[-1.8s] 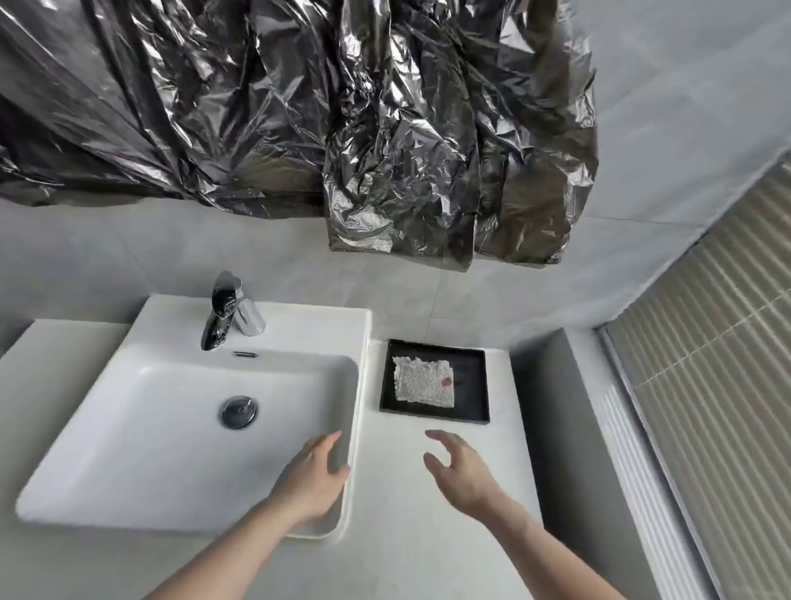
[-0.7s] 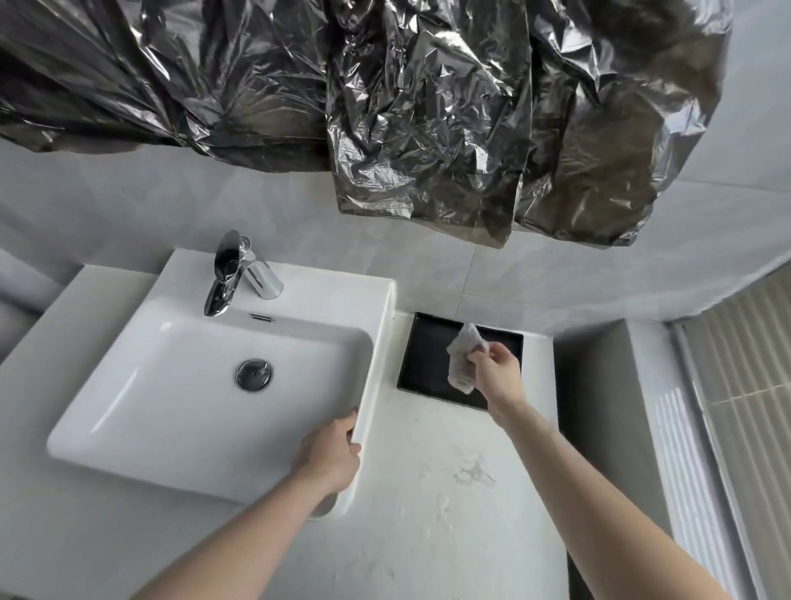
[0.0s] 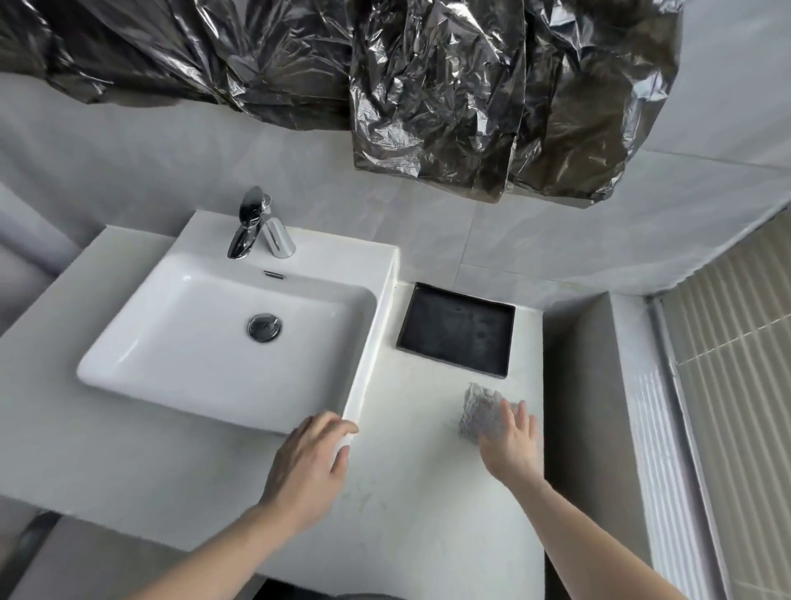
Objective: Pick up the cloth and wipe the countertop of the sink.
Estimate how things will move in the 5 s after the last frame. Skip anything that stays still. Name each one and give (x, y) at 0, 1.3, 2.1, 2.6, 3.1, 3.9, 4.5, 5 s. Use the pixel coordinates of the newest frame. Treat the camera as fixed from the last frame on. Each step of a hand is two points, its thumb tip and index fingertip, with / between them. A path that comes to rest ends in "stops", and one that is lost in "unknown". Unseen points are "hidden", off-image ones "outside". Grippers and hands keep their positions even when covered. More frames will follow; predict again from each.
small gray cloth: (484, 414) (420, 395) (463, 397) (453, 420) (389, 428) (434, 427) (493, 464) (390, 456)
left hand: (344, 448)/(356, 432) (288, 517)/(249, 451) stops
right hand: (487, 437)/(505, 403) (433, 429)/(417, 382) (464, 414)/(461, 390) (453, 440)/(456, 411) (398, 456)/(385, 419) (445, 464)/(432, 419) (478, 484)/(494, 453) (371, 464)/(380, 431)

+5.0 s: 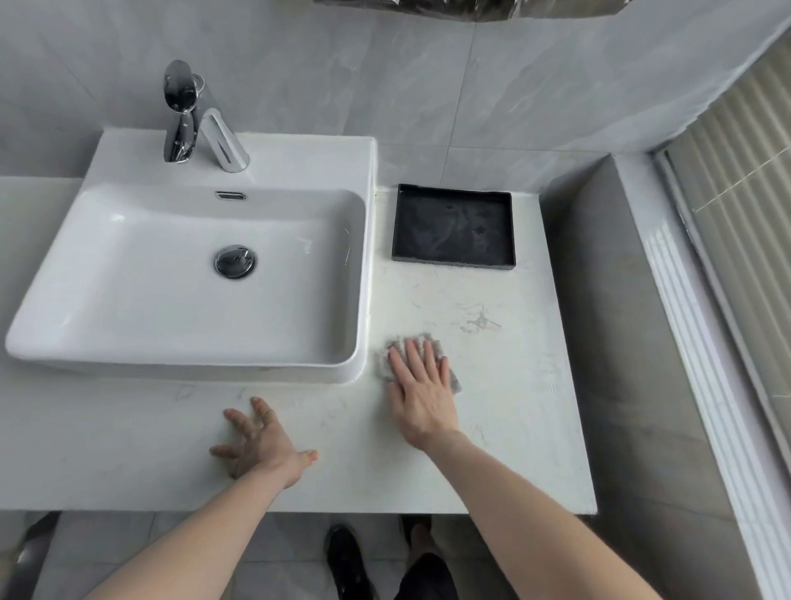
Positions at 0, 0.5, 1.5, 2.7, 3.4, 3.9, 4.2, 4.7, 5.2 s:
small gray cloth: (418, 364) (547, 380) (553, 399) (417, 444) (516, 417) (533, 438) (547, 444) (438, 456) (548, 419)
right hand: (395, 379)/(396, 346) (546, 397)/(540, 373) (552, 425)/(554, 389) (405, 472)/(404, 428) (514, 439)/(508, 402) (513, 457)/(528, 421) (514, 453)/(542, 425) (413, 488)/(427, 442) (532, 438)/(536, 409)

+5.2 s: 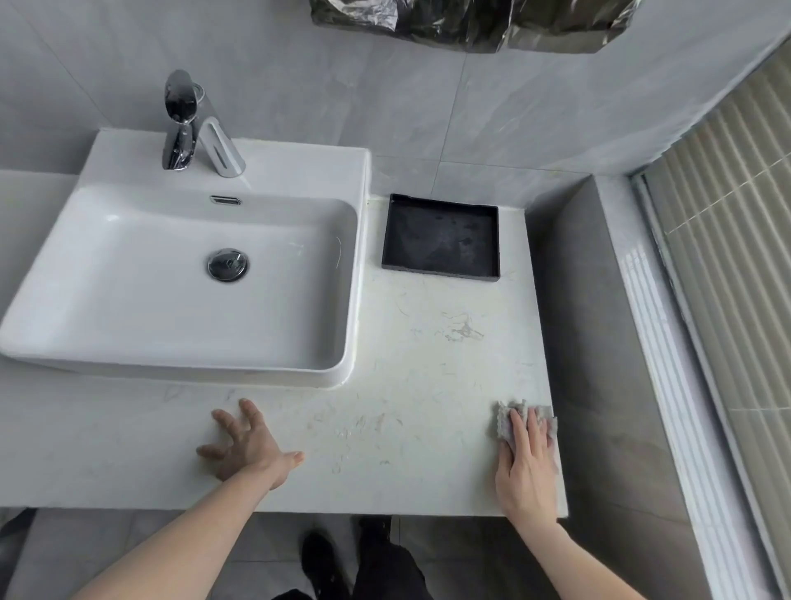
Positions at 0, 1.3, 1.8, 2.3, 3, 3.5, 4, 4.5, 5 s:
small gray cloth: (525, 424) (316, 449) (416, 444) (210, 467) (377, 442) (230, 462) (356, 418) (314, 416) (336, 418)
left hand: (306, 449)/(243, 398) (174, 500)/(172, 431) (120, 494)/(105, 426) (118, 493)/(108, 427) (117, 494)/(109, 429) (113, 492)/(105, 428) (115, 494)/(106, 429) (112, 494)/(103, 426) (101, 504)/(102, 428)
right hand: (509, 442)/(514, 415) (309, 482)/(306, 435) (409, 466)/(416, 432) (210, 510)/(203, 454) (354, 458)/(383, 428) (251, 514)/(232, 448) (337, 437)/(354, 400) (325, 469)/(312, 406) (309, 439)/(332, 398)

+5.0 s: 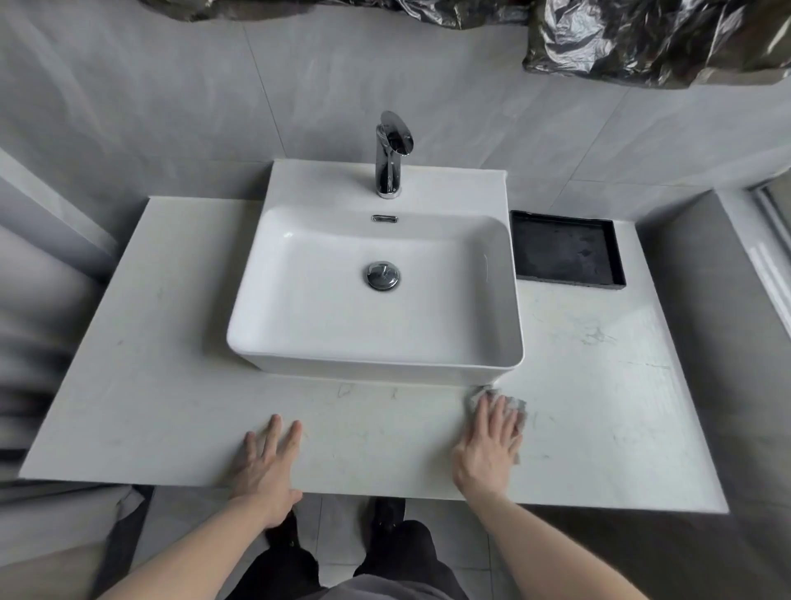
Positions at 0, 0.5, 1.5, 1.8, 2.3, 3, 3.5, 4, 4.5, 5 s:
small gray cloth: (497, 414) (395, 410) (293, 408) (443, 428) (244, 398) (374, 442) (232, 444) (384, 438) (209, 454) (388, 446)
left hand: (298, 488)/(294, 420) (268, 476)/(279, 418) (139, 475)/(128, 408) stops
right hand: (473, 434)/(489, 397) (388, 440)/(393, 399) (308, 451)/(290, 398) (430, 452)/(446, 421) (251, 442)/(239, 387) (348, 474)/(371, 436) (247, 482)/(228, 441) (361, 471)/(383, 435) (223, 501)/(209, 446) (375, 491)/(390, 445)

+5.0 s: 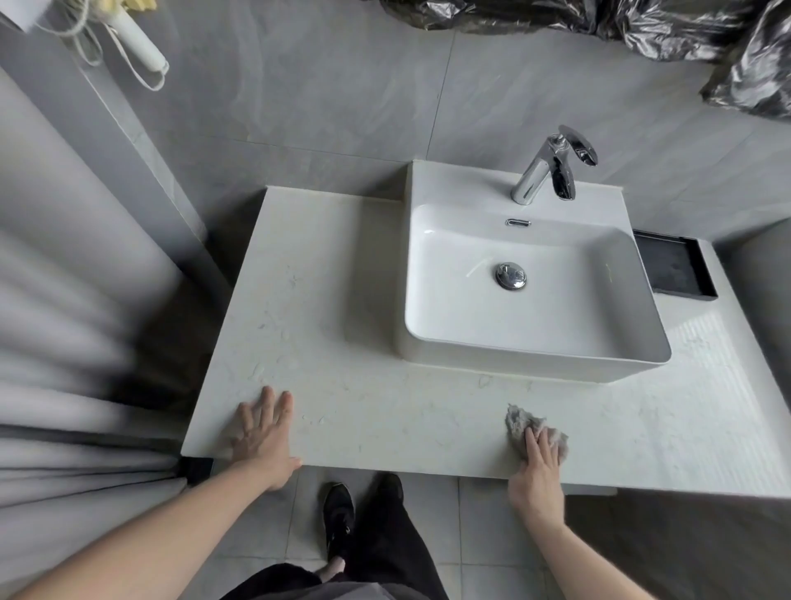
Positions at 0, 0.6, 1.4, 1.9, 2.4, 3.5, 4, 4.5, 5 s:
small gray cloth: (534, 434) (436, 424) (403, 414) (362, 420) (395, 412) (411, 391) (326, 375) (259, 414) (371, 377)
left hand: (297, 457)/(285, 391) (299, 458)/(289, 402) (260, 437)/(264, 406) (199, 385)/(193, 377) (199, 380)/(208, 394) (196, 384)/(208, 402) (196, 382)/(208, 413) (196, 381)/(208, 414) (196, 381)/(210, 405)
right hand: (528, 476)/(533, 434) (437, 455)/(434, 415) (384, 459)/(400, 407) (353, 447)/(365, 412) (365, 443)/(393, 412) (407, 415)/(404, 390) (310, 398)/(322, 362) (279, 450)/(257, 405) (356, 397)/(377, 365)

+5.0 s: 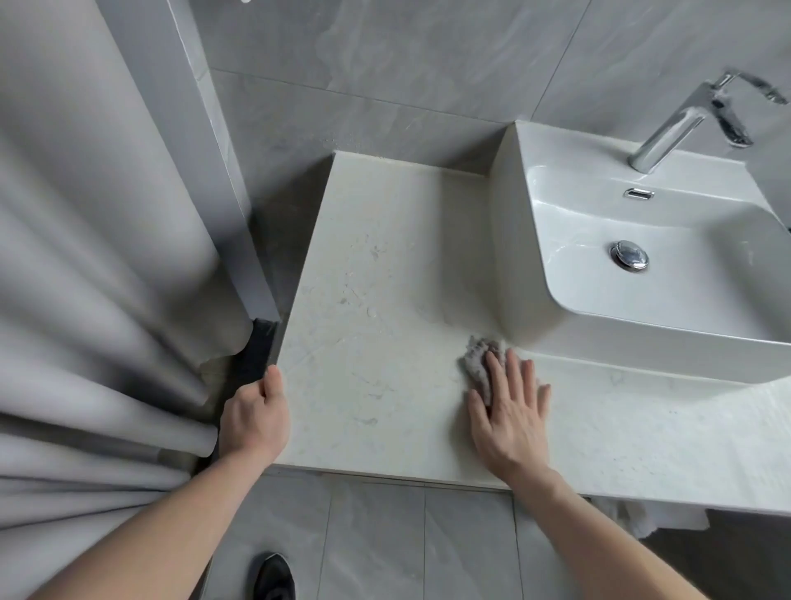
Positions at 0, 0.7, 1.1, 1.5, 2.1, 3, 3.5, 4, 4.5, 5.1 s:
small gray cloth: (487, 366) (455, 342) (404, 313) (348, 321) (467, 326) (431, 309) (379, 266) (382, 273) (403, 256) (340, 258)
left hand: (269, 362)/(278, 397) (270, 362)/(280, 403) (269, 363)/(276, 398) (269, 364)/(275, 397) (271, 365)/(278, 399) (297, 319)/(294, 333) (299, 318)/(293, 333) (299, 318)/(287, 322) (298, 317)/(288, 323) (300, 319)/(287, 338)
right hand: (473, 390)/(490, 353) (470, 373)/(461, 335) (396, 341)/(403, 304) (367, 355)/(352, 311) (468, 354)/(474, 322) (432, 341)/(432, 303) (399, 283)/(380, 261) (382, 305)/(385, 273) (419, 280)/(402, 253) (344, 294)/(331, 259)

